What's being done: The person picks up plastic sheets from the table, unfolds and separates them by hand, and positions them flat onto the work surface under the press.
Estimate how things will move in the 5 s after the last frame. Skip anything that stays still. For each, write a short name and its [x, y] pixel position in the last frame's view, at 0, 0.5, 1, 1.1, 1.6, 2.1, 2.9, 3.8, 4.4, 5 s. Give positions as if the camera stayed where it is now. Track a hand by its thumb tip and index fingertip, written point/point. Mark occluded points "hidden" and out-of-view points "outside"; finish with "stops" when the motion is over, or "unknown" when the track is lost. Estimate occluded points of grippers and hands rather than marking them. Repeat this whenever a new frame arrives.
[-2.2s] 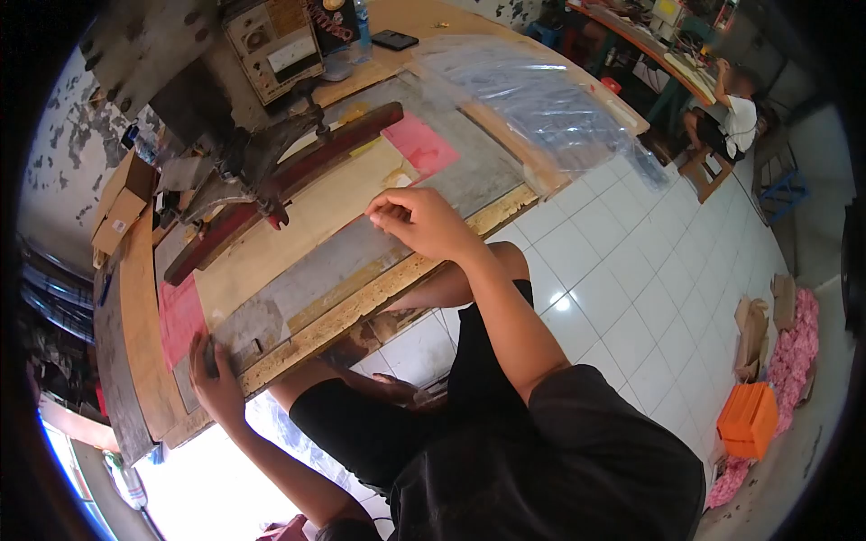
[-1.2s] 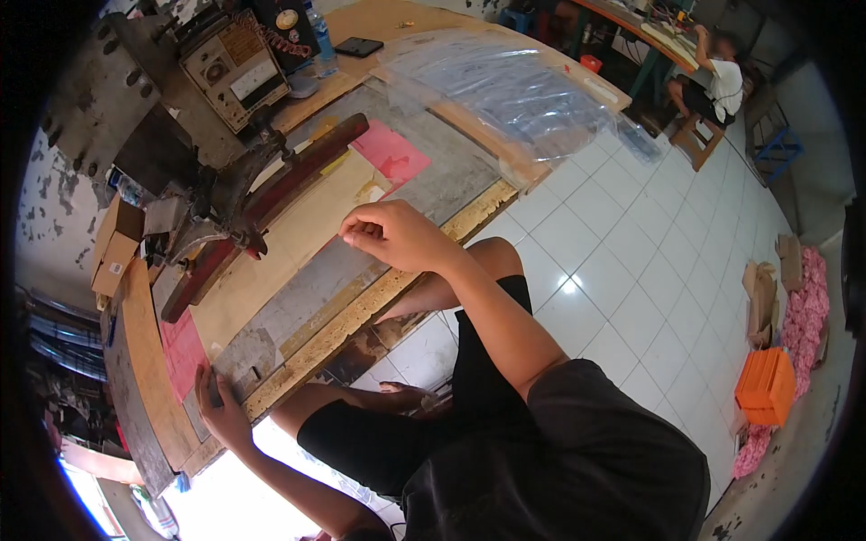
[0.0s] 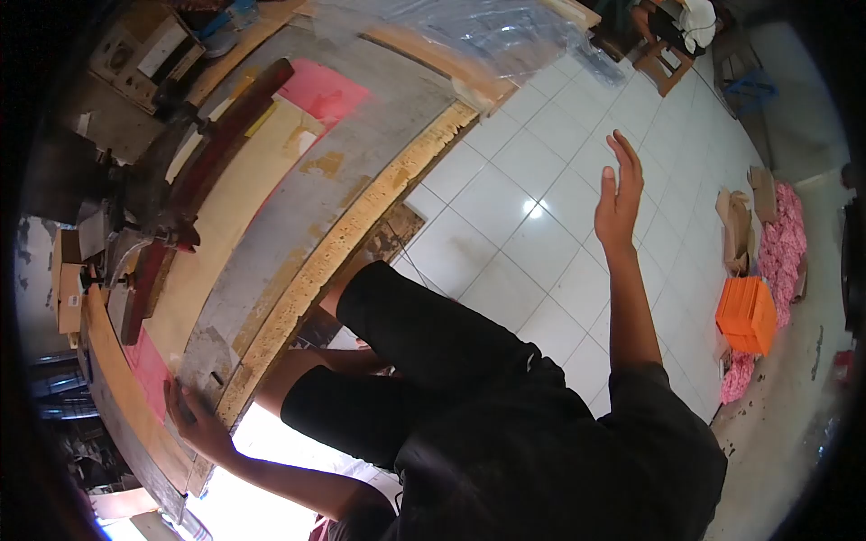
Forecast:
clear plastic sheet: hidden hidden hidden hidden [457, 17] [445, 4] outside [344, 394] [302, 323] [223, 390]
left hand: [182, 390]/[171, 380] [181, 389]/[170, 381] [181, 390]/[172, 381] [181, 391]/[172, 381] [186, 393]/[173, 383] [187, 395]/[175, 386] [195, 399]/[181, 391] [346, 404]/[265, 348] [303, 456]/[276, 449] [157, 474]/[161, 496]
right hand: [608, 166]/[607, 140] [557, 359]/[564, 359] [573, 116]/[575, 124] [558, 78]/[566, 68] [499, 57]/[499, 35] [505, 47]/[510, 40] unknown

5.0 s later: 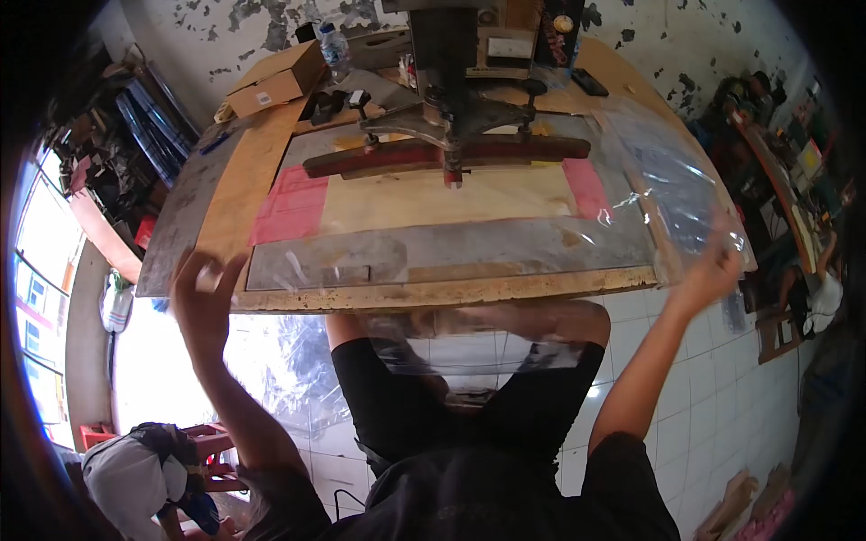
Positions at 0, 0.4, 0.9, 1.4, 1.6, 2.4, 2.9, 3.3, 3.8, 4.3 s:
clear plastic sheet: [467, 284] [448, 266] [446, 269] [439, 269] [442, 271] [449, 270] [454, 270] stops
left hand: [239, 259]/[215, 271] [325, 252]/[307, 230] [321, 252]/[302, 231] [324, 255]/[330, 235] [362, 259]/[370, 237] [365, 263]/[369, 247] [374, 264]/[373, 247] stops
right hand: [720, 223]/[716, 215] [603, 221]/[616, 210] [610, 230]/[601, 212] [601, 221]/[605, 212] [600, 222]/[605, 211] [603, 223]/[607, 213] stops

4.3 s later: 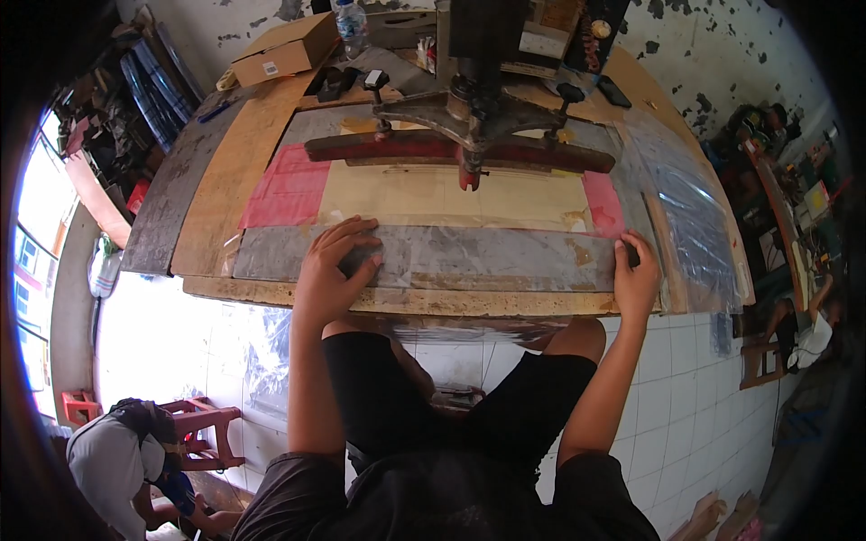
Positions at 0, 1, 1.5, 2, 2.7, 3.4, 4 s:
clear plastic sheet: [463, 277] [463, 278] [462, 277] [462, 277] [461, 278] [462, 279] [442, 282]

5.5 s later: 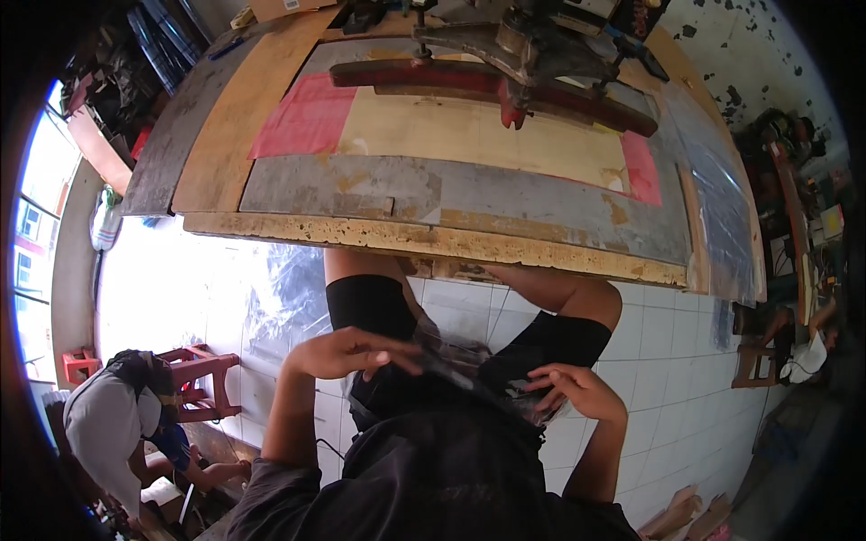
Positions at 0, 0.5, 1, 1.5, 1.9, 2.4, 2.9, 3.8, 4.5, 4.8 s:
clear plastic sheet: [463, 376] [454, 366] [466, 380] [486, 394] [511, 407] [448, 385] [415, 318] [465, 352] [499, 338] [480, 337]
left hand: [389, 341]/[411, 350] [414, 380]/[415, 388] [453, 402]/[461, 390] [463, 414]/[462, 407] [479, 452]/[496, 418] [312, 378]/[362, 381] [292, 372]/[364, 345] [311, 400]/[343, 359] [332, 315]/[361, 245] [342, 325]/[374, 279]
right hand: [551, 375]/[533, 376] [505, 401]/[503, 375] [478, 406]/[478, 315] [480, 386]/[504, 356] [537, 353]/[603, 341] [588, 389]/[587, 300] [557, 319]/[513, 304] [618, 274]/[605, 266] [646, 338]/[623, 318] [633, 323]/[612, 305]

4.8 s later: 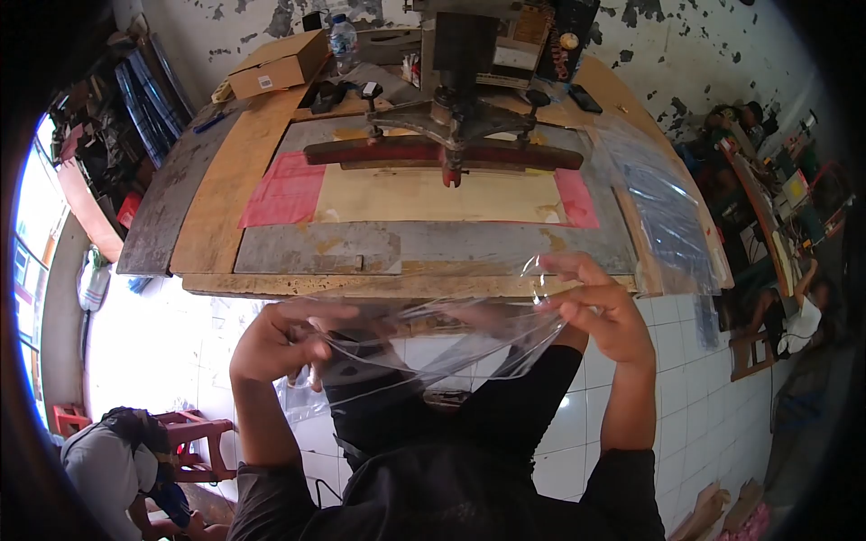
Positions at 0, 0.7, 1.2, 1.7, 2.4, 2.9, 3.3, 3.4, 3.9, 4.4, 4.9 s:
clear plastic sheet: [433, 345] [421, 352] [438, 322] [456, 253] [458, 253] [462, 252] [463, 253] [463, 252] [462, 252] [461, 252] [459, 259]
left hand: [328, 346]/[349, 312] [315, 338]/[346, 337] [260, 271]/[267, 291] [349, 211]/[331, 216] stops
right hand: [559, 317]/[541, 308] [536, 365]/[522, 337] [663, 281]/[659, 280] [599, 215]/[602, 213] stops

